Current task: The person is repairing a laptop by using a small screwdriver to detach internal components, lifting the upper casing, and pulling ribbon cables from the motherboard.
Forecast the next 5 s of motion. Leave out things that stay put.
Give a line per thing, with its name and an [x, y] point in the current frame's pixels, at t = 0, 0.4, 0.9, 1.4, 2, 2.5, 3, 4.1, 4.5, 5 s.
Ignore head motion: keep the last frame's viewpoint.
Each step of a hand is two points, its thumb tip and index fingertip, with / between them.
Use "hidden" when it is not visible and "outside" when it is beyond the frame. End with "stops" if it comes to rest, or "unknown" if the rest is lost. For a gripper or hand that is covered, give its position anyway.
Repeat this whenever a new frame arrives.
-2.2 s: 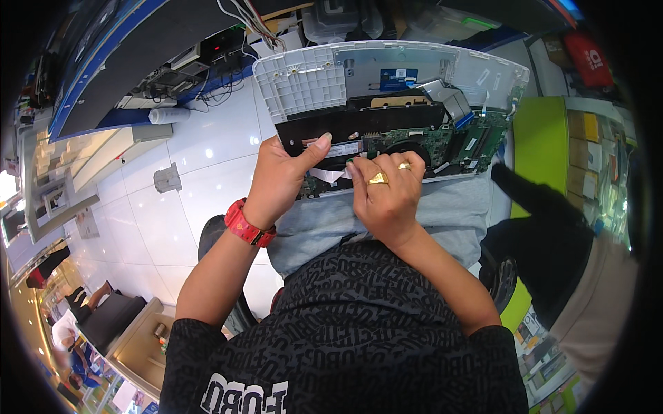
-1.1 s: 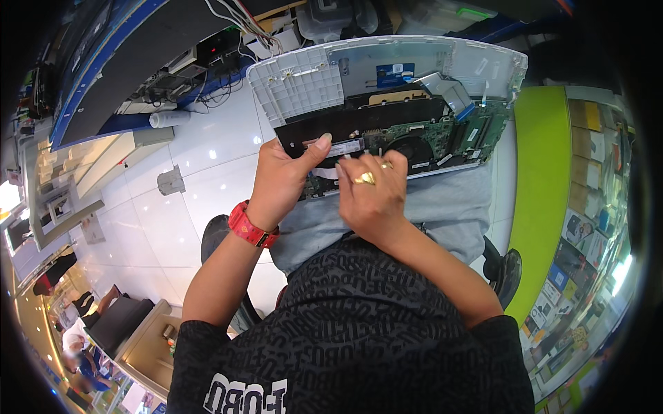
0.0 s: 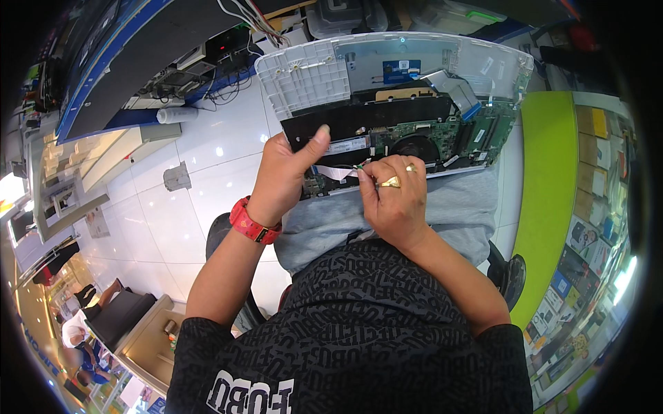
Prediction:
white ribbon cable: [340, 173] [339, 173] [342, 171] [341, 170] [341, 170] [341, 172] [341, 172] [344, 170] [343, 169] [359, 162]
left hand: [321, 127]/[334, 127] [294, 103]/[331, 112] [296, 103]/[336, 113] [294, 102]/[335, 113] [294, 102]/[334, 110] [296, 101]/[333, 114] [296, 102]/[328, 114] [293, 102]/[335, 112] [294, 100]/[336, 110] [350, 156]/[313, 119]
right hand: [362, 174]/[368, 169] [361, 176]/[367, 172] [365, 169]/[366, 158] [363, 166]/[364, 157] [364, 163]/[367, 157] [367, 166]/[369, 161] [369, 168]/[363, 153] [379, 160]/[383, 156] [373, 163]/[377, 159] [370, 171]/[376, 170]

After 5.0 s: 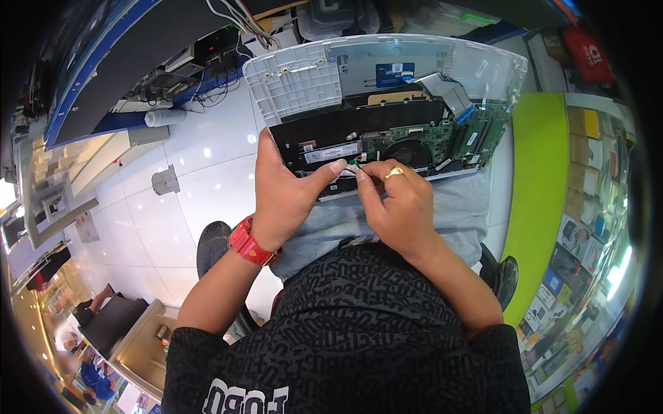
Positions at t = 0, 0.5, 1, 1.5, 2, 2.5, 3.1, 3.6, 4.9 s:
white ribbon cable: [351, 169] [336, 176] [334, 174] [340, 172] [353, 165] [352, 169] [353, 169] [351, 170] [341, 178]
left hand: [342, 163]/[303, 125] [271, 124]/[306, 131] [296, 129]/[314, 136] [318, 147]/[282, 115] [344, 176]/[334, 163] [344, 176]/[339, 161] [343, 174]/[344, 161] [343, 176]/[338, 165] [331, 144]/[336, 139]
right hand: [362, 178]/[369, 177] [366, 179]/[370, 177] [365, 166]/[371, 166] [364, 173]/[369, 172] [357, 176]/[363, 175] [360, 174]/[364, 174] [363, 172]/[367, 171] [365, 162]/[374, 164] [369, 164]/[382, 173]

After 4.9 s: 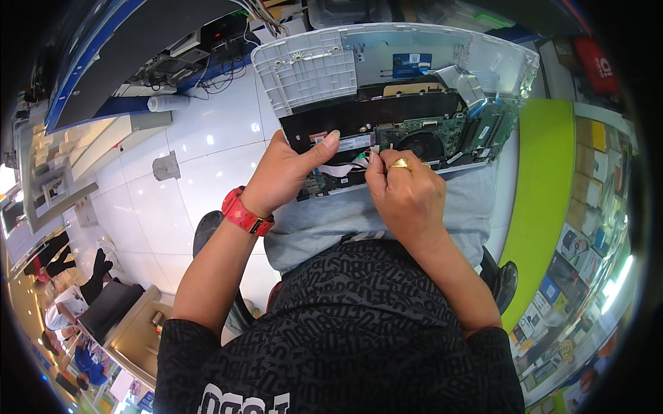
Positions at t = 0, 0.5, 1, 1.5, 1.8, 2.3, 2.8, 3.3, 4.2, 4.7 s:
right hand: [374, 157]/[387, 166] [371, 155]/[384, 163] [371, 155]/[383, 162] [380, 158]/[386, 162] [377, 158]/[385, 166] [377, 159]/[385, 163] [376, 159]/[381, 158] [377, 157]/[383, 159] [486, 140]/[497, 138] [383, 159]/[385, 152]

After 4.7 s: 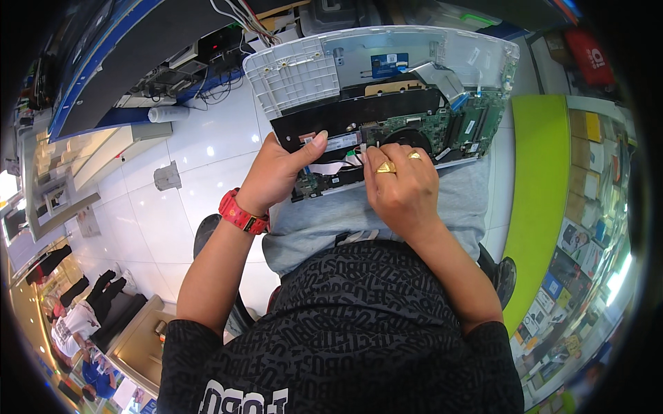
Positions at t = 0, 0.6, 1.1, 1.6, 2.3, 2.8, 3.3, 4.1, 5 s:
silver laptop: [387, 108] [388, 108] [396, 112] [416, 107] [427, 108] [370, 123] [428, 107] [393, 124] [371, 141]
white ribbon cable: [335, 167] [335, 170] [328, 182] stops
left hand: [325, 137]/[329, 123] [325, 140]/[329, 127] [336, 140]/[339, 133] [333, 130]/[330, 134] [341, 142]/[347, 138] [343, 144]/[348, 135] [337, 134]/[341, 115] [338, 152]/[343, 138] [320, 209]/[315, 191]
right hand: [373, 162]/[374, 154] [366, 162]/[371, 159] [515, 102]/[527, 98] [526, 93]/[508, 81] [537, 104]/[520, 85] unknown

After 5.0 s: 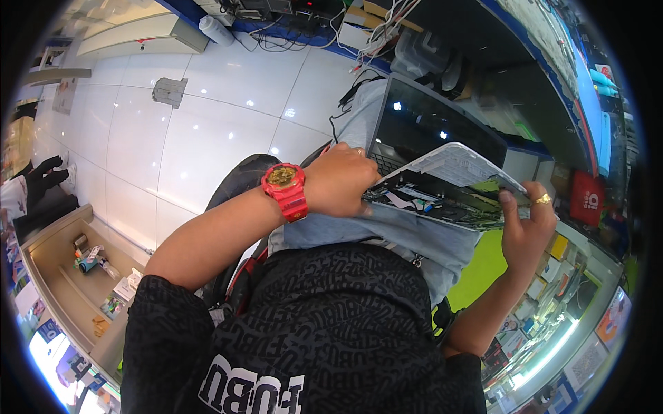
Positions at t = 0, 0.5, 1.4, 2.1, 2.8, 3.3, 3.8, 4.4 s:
silver laptop: [450, 183] [452, 184] [452, 181] [438, 196] [455, 222] [485, 251] [517, 287] [525, 290]
black power cable: [333, 124] [333, 124] [333, 124] [340, 128] [368, 181] [381, 199] [398, 192] [396, 194]
left hand: [363, 208]/[365, 190] [378, 200]/[377, 185] [385, 203]/[382, 186] [342, 190]/[351, 180] [357, 223]/[365, 212] [397, 265]/[402, 249] [453, 294]/[453, 280] [455, 294]/[465, 292]
right hand: [503, 191]/[520, 191] [504, 192]/[521, 190] [505, 182]/[521, 179] [511, 230]/[521, 230] [531, 271]/[536, 273] [545, 298]/[547, 293] [557, 335]/[561, 308] [526, 322]/[534, 325]

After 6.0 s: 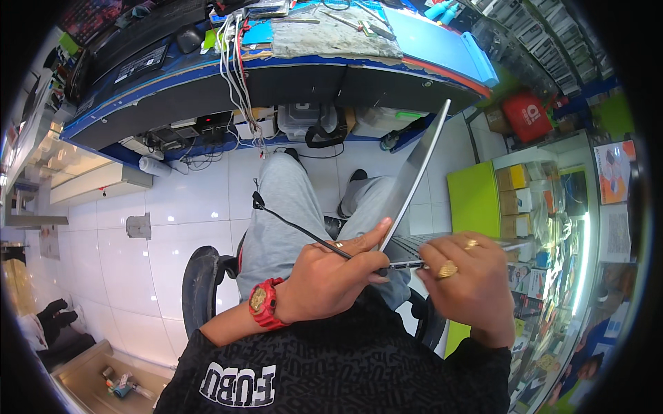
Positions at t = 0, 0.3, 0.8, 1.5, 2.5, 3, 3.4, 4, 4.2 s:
silver laptop: [409, 240] [406, 235] [399, 237] [404, 233] [410, 227] [409, 228] [409, 204] [415, 187] [415, 190]
black power cable: [300, 229] [288, 228] [298, 225] [302, 228] [322, 223] [293, 215] [293, 208] [294, 199] [293, 198]
left hand: [366, 272]/[377, 260] [370, 261]/[369, 246] [368, 252]/[375, 238] [373, 254]/[383, 243] [365, 270]/[360, 246] [374, 248]/[383, 220] [374, 229]/[384, 199] [391, 221]/[395, 202] [389, 224]/[393, 206]
right hand: [422, 266]/[427, 259] [405, 268]/[407, 259] [413, 254]/[413, 248] [410, 257]/[415, 248] [417, 247]/[426, 241] [415, 247]/[423, 242] [416, 227]/[422, 220] [415, 223]/[422, 209] [414, 226]/[421, 212]

